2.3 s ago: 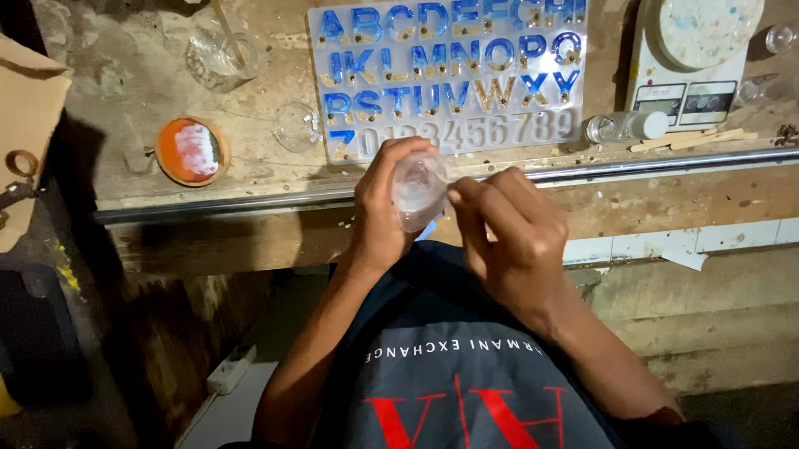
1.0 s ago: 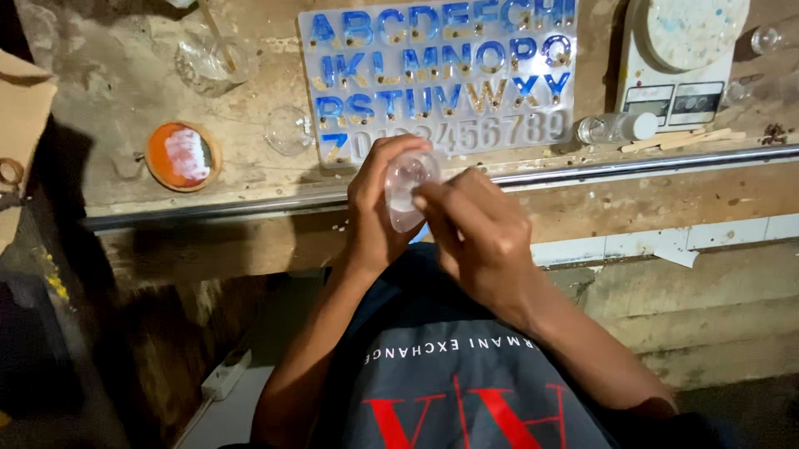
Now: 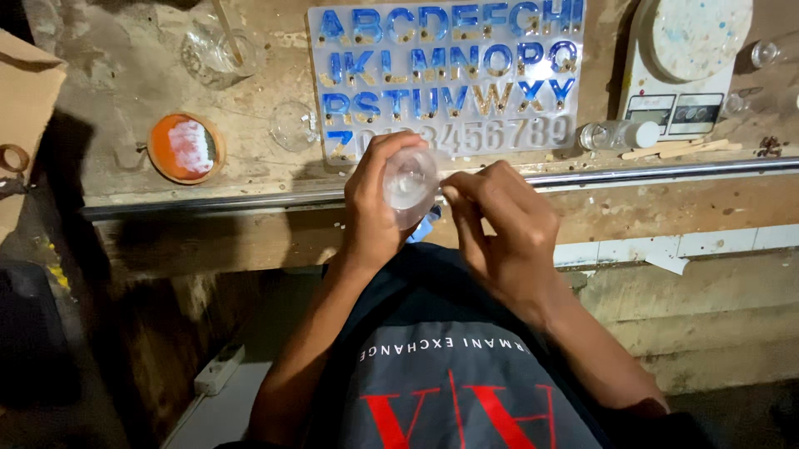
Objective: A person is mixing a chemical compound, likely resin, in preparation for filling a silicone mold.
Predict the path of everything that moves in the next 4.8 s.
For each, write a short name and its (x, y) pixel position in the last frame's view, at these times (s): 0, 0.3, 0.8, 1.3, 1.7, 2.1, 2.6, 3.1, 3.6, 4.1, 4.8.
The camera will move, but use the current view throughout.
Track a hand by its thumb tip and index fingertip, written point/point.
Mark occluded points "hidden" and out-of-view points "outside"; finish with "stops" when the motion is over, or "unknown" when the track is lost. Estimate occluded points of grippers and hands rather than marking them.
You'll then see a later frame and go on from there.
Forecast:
thin wooden stirring stick: (433, 187) (437, 172) (440, 173) (416, 175) hidden hidden hidden (412, 170) (422, 174) (415, 202) (422, 173)
left hand: (447, 182)/(417, 140) (441, 178)/(420, 141) (449, 185)/(431, 147) (452, 189)/(430, 145) (446, 192)/(428, 152) (445, 188)/(425, 149) (438, 182)/(429, 154) (434, 190)/(420, 153) (439, 185)/(417, 147) stops
right hand: (450, 183)/(442, 187) (460, 172)/(446, 173) (469, 173)/(454, 177) (429, 194)/(421, 193) (418, 204)/(404, 210) (415, 215)/(406, 217) (420, 196)/(404, 202) (434, 179)/(421, 188) (448, 184)/(441, 181) (435, 201)/(431, 203) (440, 180)/(430, 186)

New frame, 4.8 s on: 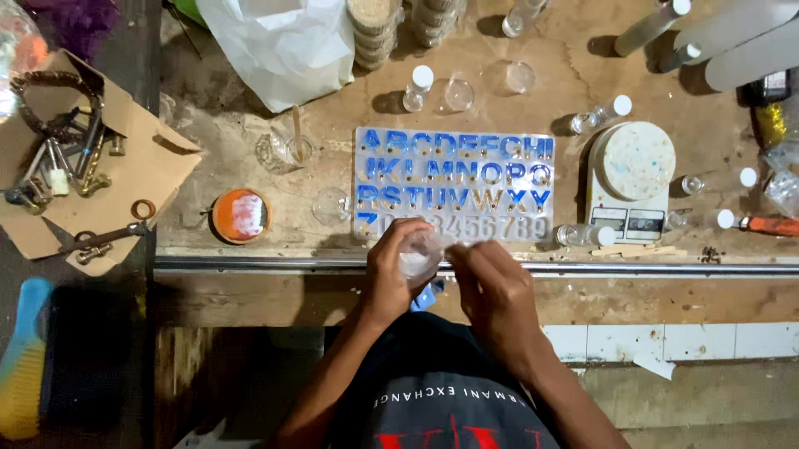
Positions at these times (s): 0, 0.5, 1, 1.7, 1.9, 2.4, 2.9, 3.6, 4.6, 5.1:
small clear plastic mixing cup: (419, 257) (422, 256) (423, 257) (423, 256) (426, 262) (424, 257) (421, 256) (426, 270) (435, 287) (438, 282)
thin wooden stirring stick: (438, 248) (437, 265) (423, 263) (440, 263) (432, 246) (442, 248) (438, 249) (454, 269) (444, 271) (439, 292)
left hand: (443, 258)/(430, 229) (443, 259)/(433, 230) (445, 264)/(439, 230) (448, 259)/(435, 234) (453, 273)/(443, 243) (452, 262)/(436, 234) (437, 258)/(433, 230) (437, 285)/(444, 255) (439, 312)/(454, 275) (459, 307)/(460, 263)
right hand: (451, 254)/(443, 259) (447, 267)/(440, 273) (436, 266)/(428, 272) (451, 263)/(443, 271) (448, 260)/(433, 266) (456, 255)/(448, 257) (453, 260)/(449, 257) (466, 281)/(468, 280) (455, 278)/(450, 275) (458, 307)/(453, 296)

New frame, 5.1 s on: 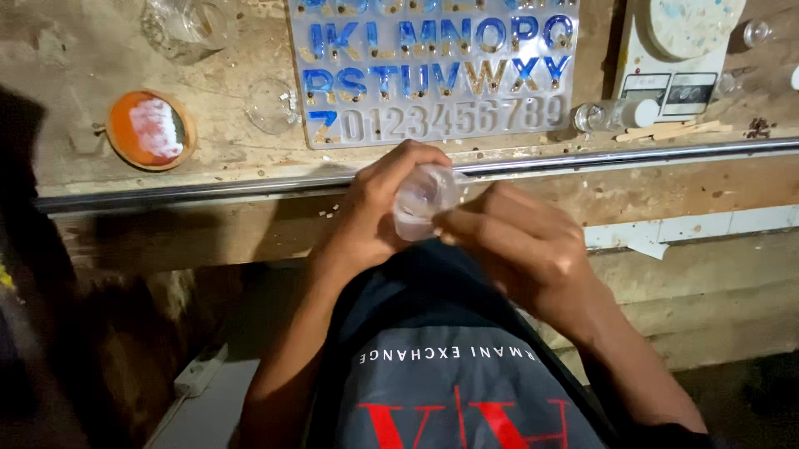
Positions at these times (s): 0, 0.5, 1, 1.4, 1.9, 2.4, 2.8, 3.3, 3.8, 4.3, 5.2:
small clear plastic mixing cup: (424, 200) (418, 192) (411, 192) (416, 196) (412, 194) (411, 187) (418, 187) (418, 186) (418, 177) (412, 182) (406, 179)
thin wooden stirring stick: (423, 218) (415, 215) (399, 208) (405, 211) (398, 217) (430, 173) (434, 161) (436, 160) (446, 167) (436, 195) (421, 199)
left hand: (453, 229)/(451, 172) (456, 206)/(433, 151) (444, 209)/(440, 160) (451, 212)/(452, 168) (445, 215)/(442, 166) (434, 191)/(436, 152) (445, 184)/(437, 143) (443, 182)/(438, 141) (447, 178)/(434, 133) (438, 178)/(427, 138) (447, 184)/(423, 138)
right hand: (451, 237)/(444, 223) (453, 222)/(438, 219) (440, 214)/(398, 212) (448, 226)/(420, 210) (439, 242)/(408, 239) (445, 202)/(441, 182) (446, 184)/(443, 167) (459, 174)/(449, 171) (464, 173)/(466, 170) (452, 194)/(456, 202) (453, 194)/(437, 206)

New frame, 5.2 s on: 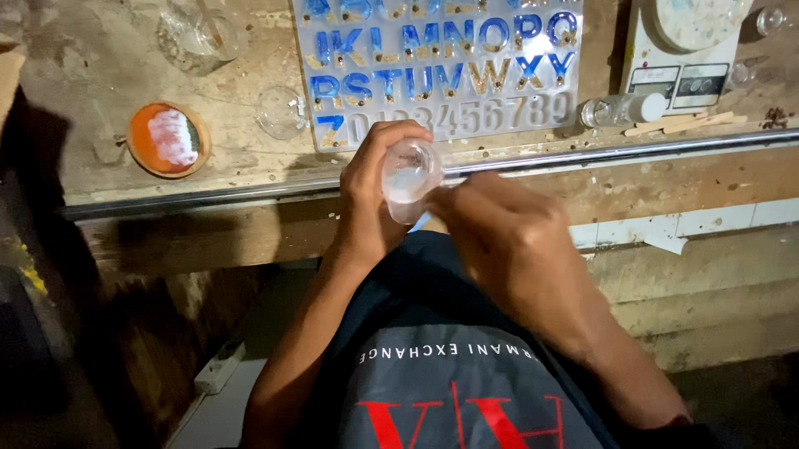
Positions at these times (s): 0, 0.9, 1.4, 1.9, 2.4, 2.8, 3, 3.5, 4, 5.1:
thin wooden stirring stick: (424, 198) (398, 203) (412, 181) (428, 158) (444, 161) (443, 154) (425, 177) (411, 159) (421, 167) (397, 145)
left hand: (450, 182)/(426, 138) (432, 175)/(415, 137) (425, 169)/(433, 143) (450, 180)/(440, 139) (453, 178)/(434, 132) (453, 177)/(433, 136) (449, 180)/(435, 142) (440, 177)/(425, 134) (442, 180)/(420, 134) (429, 173)/(415, 128)
right hand: (455, 193)/(440, 204) (424, 205)/(410, 207) (418, 210)/(407, 209) (450, 180)/(431, 171) (460, 178)/(456, 180) (464, 175)/(453, 173) (442, 188)/(436, 192) (438, 179)/(422, 168) (446, 176)/(439, 175) (428, 168)/(408, 155)

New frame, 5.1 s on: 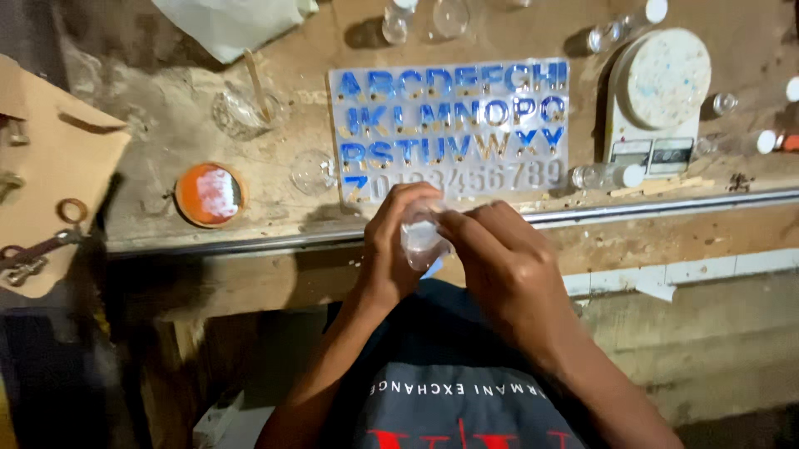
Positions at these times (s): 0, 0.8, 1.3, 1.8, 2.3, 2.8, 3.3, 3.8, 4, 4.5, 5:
thin wooden stirring stick: (429, 212) (430, 215) (439, 214) (421, 248) (415, 221) (429, 219) (415, 246) (426, 229) (430, 222) (419, 249) (421, 253)
right hand: (455, 231)/(438, 221) (448, 227)/(433, 230) (454, 229)/(445, 233) (438, 248)/(428, 258) (439, 231)/(421, 232) (451, 228)/(439, 227) (432, 254)/(424, 261) (424, 235)/(420, 251) (449, 224)/(441, 231) (437, 252)/(429, 253) (444, 252)/(441, 262)

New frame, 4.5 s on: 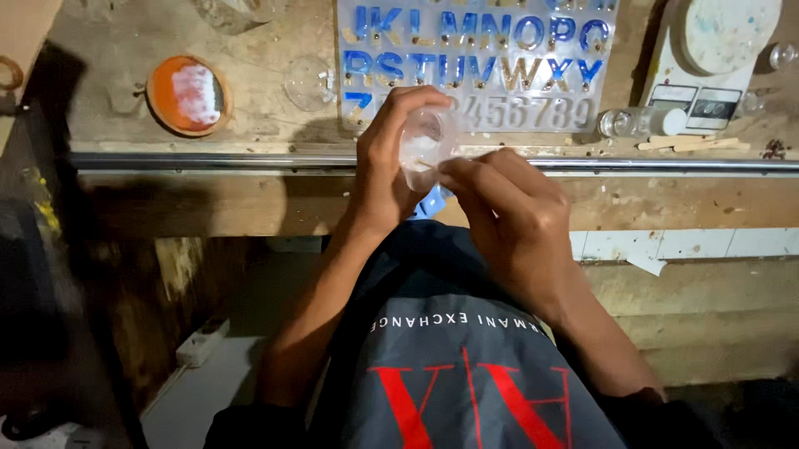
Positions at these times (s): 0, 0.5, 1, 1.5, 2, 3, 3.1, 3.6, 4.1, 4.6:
small clear plastic mixing cup: (426, 147) (433, 148) (433, 147) (435, 147) (432, 151) (410, 160) (407, 159) (403, 147) (400, 139) (402, 135)
thin wooden stirring stick: (428, 166) (430, 171) (429, 156) (428, 140) (459, 120) (419, 166) hidden hidden hidden hidden
left hand: (468, 148)/(445, 101) (465, 156)/(448, 109) (457, 155)/(453, 111) (458, 150)/(455, 110) (455, 159)/(450, 111) (442, 173)/(431, 123) (435, 174)/(433, 122) (438, 151)/(428, 111) (434, 148)/(421, 103) (431, 146)/(417, 97)
right hand: (449, 171)/(440, 171) (457, 172)/(452, 184) (449, 174)/(432, 170) (445, 167)/(430, 153) (469, 142)/(452, 150) (453, 177)/(442, 189) (419, 172)/(407, 173) (416, 155)/(412, 168) (412, 150)/(416, 163) (408, 152)/(405, 157)

